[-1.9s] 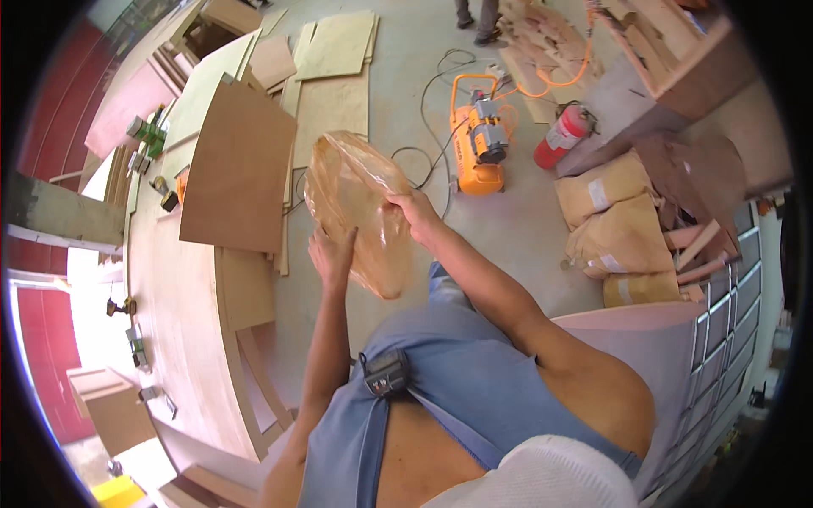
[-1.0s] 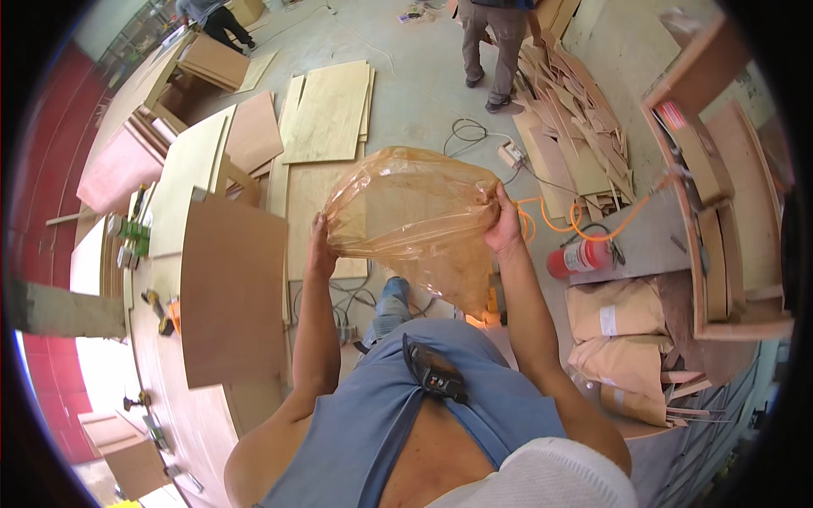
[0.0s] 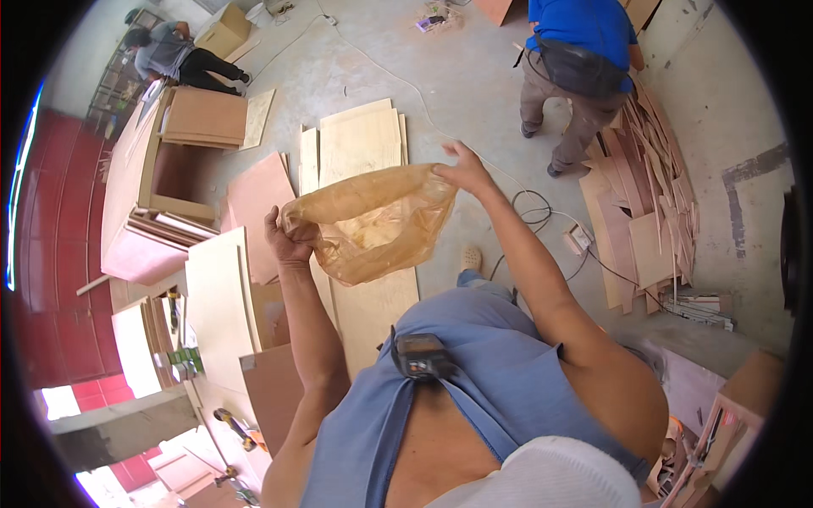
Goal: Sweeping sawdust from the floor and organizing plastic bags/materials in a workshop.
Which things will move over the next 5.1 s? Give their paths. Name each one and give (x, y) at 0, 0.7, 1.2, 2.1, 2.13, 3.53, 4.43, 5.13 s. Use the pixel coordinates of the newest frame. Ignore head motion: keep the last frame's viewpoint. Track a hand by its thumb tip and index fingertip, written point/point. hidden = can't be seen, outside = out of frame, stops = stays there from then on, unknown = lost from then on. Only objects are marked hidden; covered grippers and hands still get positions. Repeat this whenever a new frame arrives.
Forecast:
translucent orange plastic bag: (375, 222) (336, 63) outside outside outside outside outside outside
left hand: (276, 206)/(293, 210) (308, 26)/(320, 25) outside outside outside outside outside outside
right hand: (436, 167)/(442, 152) (377, 50)/(378, 33) outside outside outside outside outside outside

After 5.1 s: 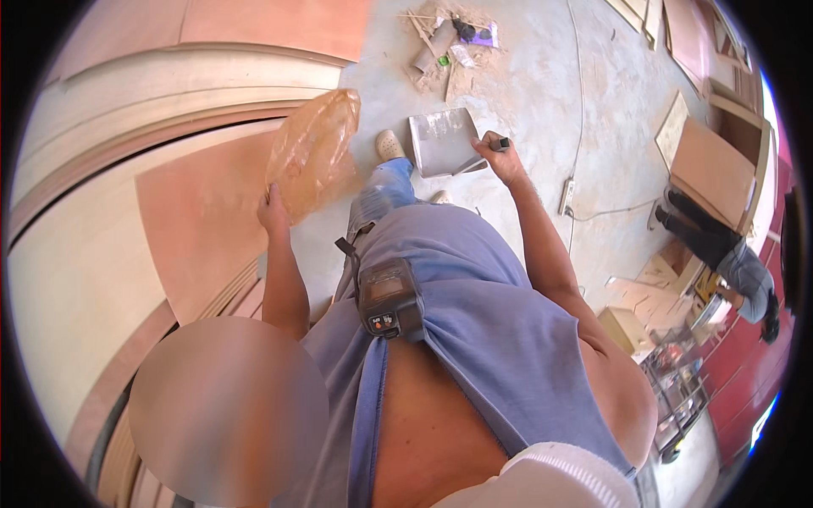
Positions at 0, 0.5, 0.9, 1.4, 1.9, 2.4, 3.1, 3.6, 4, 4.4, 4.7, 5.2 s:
translucent orange plastic bag: (315, 155) (328, 172) (316, 154) (365, 115) (362, 101) (356, 113) (376, 58) (383, 32) outside outside outside outside
long-handled metal dustpan: (445, 142) (438, 129) (449, 29) (447, 33) (440, 35) (465, 43) (523, 58) (546, 58) (555, 55) (537, 59) (531, 67) (542, 61)
pile of sawdust and scraps: (447, 48) (447, 48) (446, 21) (447, 22) (440, 26) (457, 36) (510, 51) (530, 50) (533, 45) (516, 51) (509, 59) (519, 52)
left hand: (274, 183)/(277, 189) (282, 170)/(285, 178) (270, 175)/(274, 184) (315, 121)/(312, 135) (298, 122)/(298, 134) (304, 127)/(303, 142) (328, 46)/(321, 61) (356, 7)/(340, 21) outside outside outside (505, 22)/(499, 14)
right hand: (475, 142)/(487, 152) (493, 85)/(494, 95) (504, 3)/(504, 13) (514, 105)/(515, 105) (487, 48)/(488, 54) (554, 26)/(552, 37) (650, 98)/(645, 110) (720, 185)/(708, 188) (756, 239)/(736, 241) (741, 204)/(723, 205) (739, 183)/(725, 188) (715, 149)/(700, 160)

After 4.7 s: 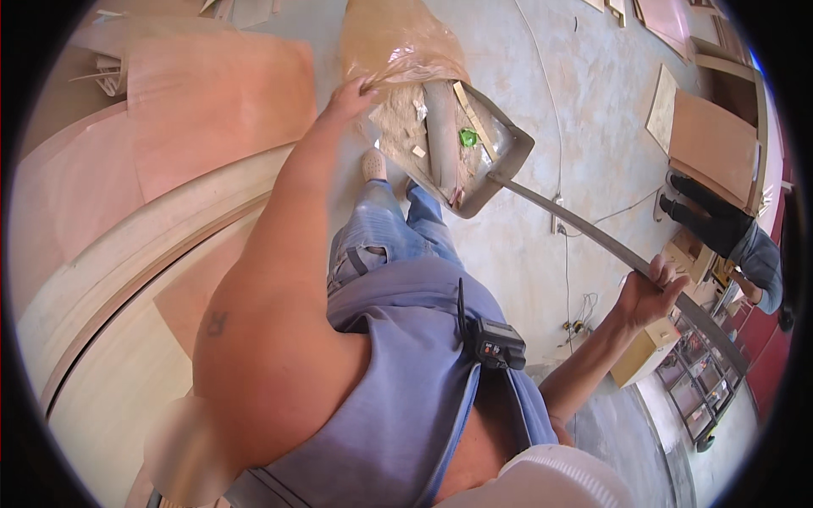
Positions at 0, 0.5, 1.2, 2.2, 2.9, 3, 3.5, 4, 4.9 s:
translucent orange plastic bag: (396, 44) (368, 98) (339, 148) (346, 143) (351, 136) (353, 141) (294, 158) (283, 238) (280, 234)
long-handled metal dustpan: (453, 146) (470, 153) (400, 210) (303, 243) (338, 216) (377, 202) (470, 206) (479, 242) (389, 71)
pile of sawdust and scraps: (437, 133) (453, 144) (380, 214) hidden hidden hidden hidden hidden hidden
left hand: (376, 92)/(369, 81) (405, 117)/(400, 105) (442, 102)/(442, 89) (379, 134)/(378, 124) (332, 127)/(335, 131) (320, 126)/(325, 128) (243, 177)/(256, 169) (222, 276)/(233, 275) (243, 269)/(251, 277)
right hand: (690, 282)/(665, 291) (648, 254)/(625, 267) (611, 266)/(610, 276) (152, 106)/(232, 96) (759, 255)/(690, 285) (733, 357)/(706, 367) (539, 235)/(540, 246) (525, 266)/(529, 268) (428, 65)/(436, 72)

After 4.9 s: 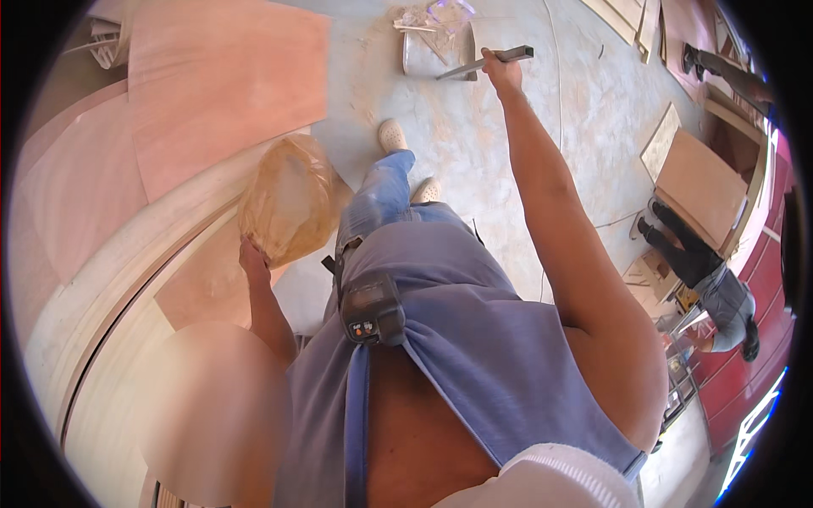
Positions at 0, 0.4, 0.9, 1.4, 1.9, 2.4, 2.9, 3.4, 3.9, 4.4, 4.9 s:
translucent orange plastic bag: (290, 201) (295, 187) (297, 167) (327, 140) (368, 94) (359, 68) (374, 96) (374, 112) (372, 112) (372, 99) (361, 106)
long-handled metal dustpan: (438, 48) (421, 22) (431, 24) (470, 13) (489, 16) (468, 95) (457, 134) (443, 124) (435, 116) (449, 41) outside
long thin wood strip: hidden (394, 10) (411, 15) (453, 8) (470, 33) hidden hidden hidden hidden hidden hidden
left hand: (244, 238)/(253, 248) (261, 233)/(272, 229) (255, 224)/(267, 218) (283, 189)/(296, 185) (328, 119)/(341, 121) (360, 63)/(370, 63) (393, 85)/(396, 85) (386, 100)/(390, 96) (376, 90)/(380, 85) (333, 129)/(341, 117) (324, 144)/(331, 134)
right hand: (482, 54)/(486, 61) (484, 40)/(489, 47) (492, 25)/(489, 30) outside/(603, 13) unknown

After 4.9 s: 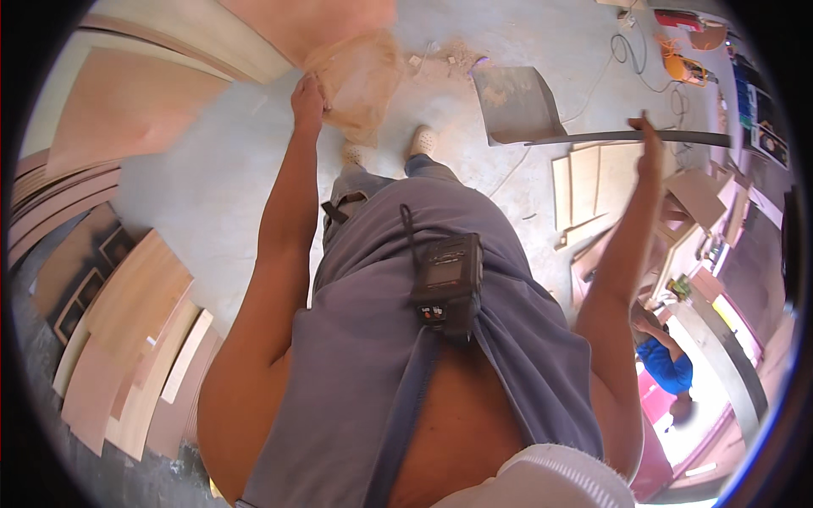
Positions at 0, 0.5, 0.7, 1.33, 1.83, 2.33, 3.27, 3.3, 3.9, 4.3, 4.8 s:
translucent orange plastic bag: (356, 83) (329, 85) (325, 85) (390, 96) (378, 112) (310, 111) (291, 108) (292, 108) (321, 45) (337, 21) (263, 96)
long-handled metal dustpan: (517, 105) (507, 115) (495, 115) (488, 118) (488, 118) (488, 118) (488, 118) (488, 118) (488, 118) (488, 118) hidden
long thin wood strip: hidden hidden hidden hidden (443, 61) (468, 65) hidden hidden hidden hidden hidden
left hand: (308, 77)/(318, 77) (267, 96)/(274, 93) (267, 92)/(274, 85) (326, 85)/(337, 82) (320, 96)/(335, 91) (274, 120)/(270, 104) (228, 135)/(235, 126) (230, 134)/(236, 125) (262, 59)/(277, 55) (266, 37)/(284, 29) (182, 163)/(190, 148)
right hand: (640, 117)/(632, 114) (556, 142)/(552, 151) (550, 153)/(544, 165) (412, 30)/(423, 13) (465, 48)/(463, 44) (585, 82)/(578, 79) unknown

